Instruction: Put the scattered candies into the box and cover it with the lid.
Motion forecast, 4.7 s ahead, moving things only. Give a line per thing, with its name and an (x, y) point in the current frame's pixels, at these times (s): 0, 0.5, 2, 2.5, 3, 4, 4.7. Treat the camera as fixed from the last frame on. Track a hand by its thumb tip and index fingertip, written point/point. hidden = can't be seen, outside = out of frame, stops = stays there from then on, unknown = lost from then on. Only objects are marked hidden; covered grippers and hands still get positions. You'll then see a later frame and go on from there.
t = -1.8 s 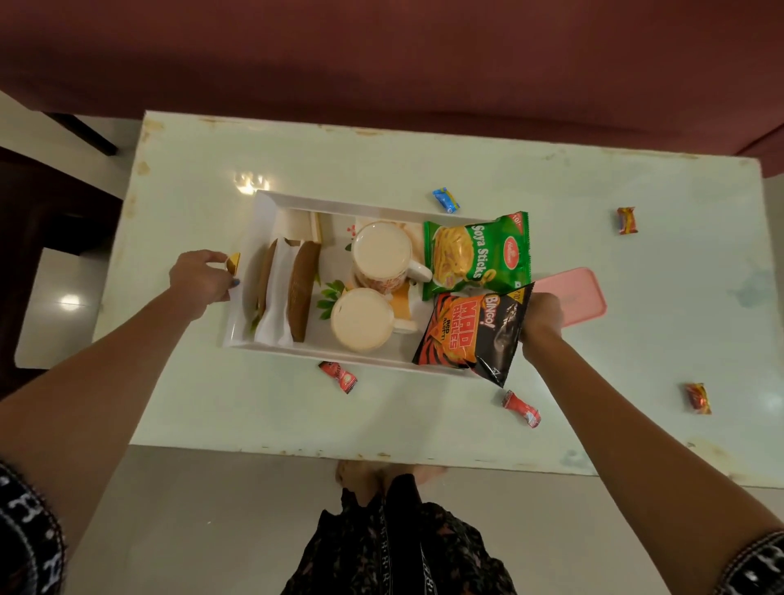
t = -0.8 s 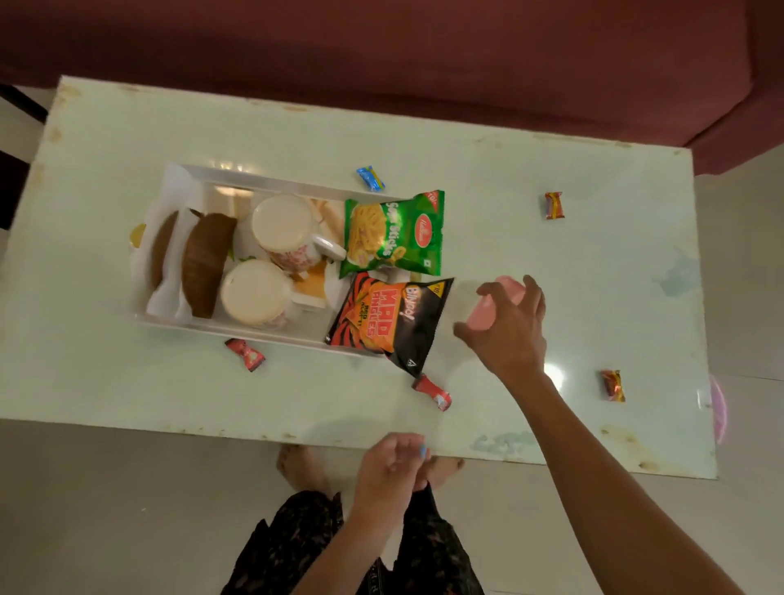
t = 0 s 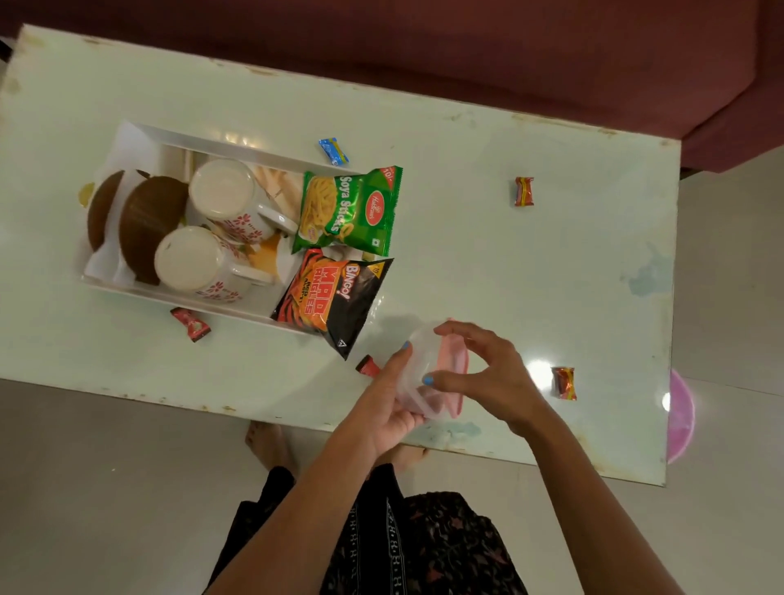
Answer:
pink plastic lid: (452, 371) (552, 305) (557, 312) stops
clear plastic box: (425, 373) (435, 363) (469, 339) stops
red wrapped candy: (368, 367) (368, 367) (450, 389) (480, 329) stops
red wrapped candy: (191, 324) (191, 324) (191, 324) (191, 324) (198, 322) (470, 331) (470, 331)
orange-gold wrapped candy: (564, 383) (564, 383) (505, 390) (463, 355) stops
orange-gold wrapped candy: (524, 191) (524, 191) (524, 191) (524, 191) (524, 191) (524, 191) (479, 215)
left hand: (415, 347)/(430, 360) (420, 338)/(438, 360) (467, 383)/(463, 376) (344, 399)/(348, 392) (210, 318)/(203, 316) (458, 340)/(465, 329) (370, 118)/(374, 110)
right hand: (425, 383)/(433, 333) (514, 329)/(542, 284) (501, 394)/(501, 384) (488, 362)/(485, 347) (480, 349)/(474, 336) (523, 262)/(528, 243) (460, 249)/(464, 227)

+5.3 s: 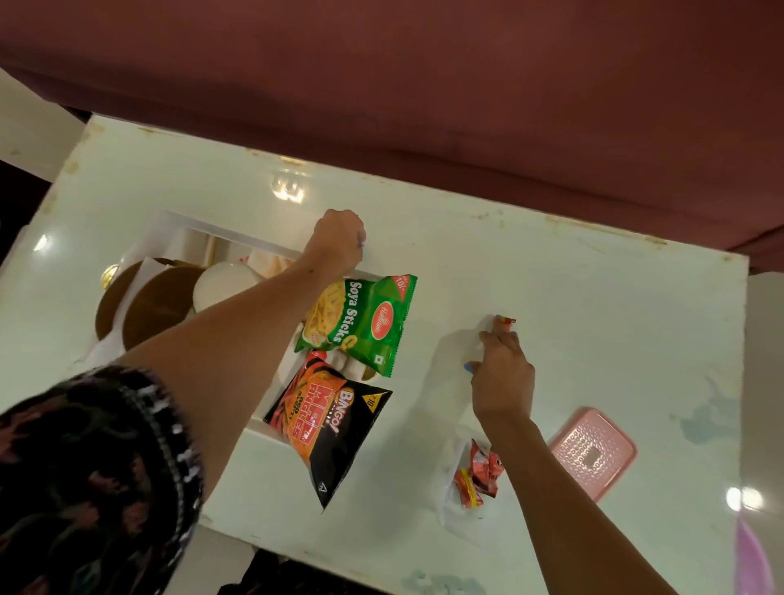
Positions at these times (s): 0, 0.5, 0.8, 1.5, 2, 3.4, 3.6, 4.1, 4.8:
pink plastic lid: (592, 455) (592, 455) (592, 455) (592, 455) (582, 447) (460, 519) stops
clear plastic box: (474, 483) (474, 483) (474, 483) (474, 483) (475, 486) (458, 520) stops
orange-gold wrapped candy: (503, 324) (503, 324) (501, 338) (468, 508) (468, 508) hidden hidden hidden hidden
blue wrapped candy: hidden (466, 431) (472, 488) (464, 485) (464, 485) hidden hidden hidden hidden
left hand: (354, 243)/(358, 234) (482, 438)/(491, 427) (474, 484)/(481, 463) (447, 505)/(451, 472) (439, 506)/(448, 466) (440, 582)/(440, 461) (443, 571)/(437, 455) (442, 571)/(435, 454) (442, 572)/(421, 459)
right hand: (486, 364)/(486, 332) (478, 359)/(492, 334) (517, 346)/(500, 328) (534, 516)/(528, 480) (548, 444)/(616, 446) (452, 570)/(495, 467) (460, 574)/(486, 461) (464, 580)/(484, 462) (473, 542)/(487, 506)

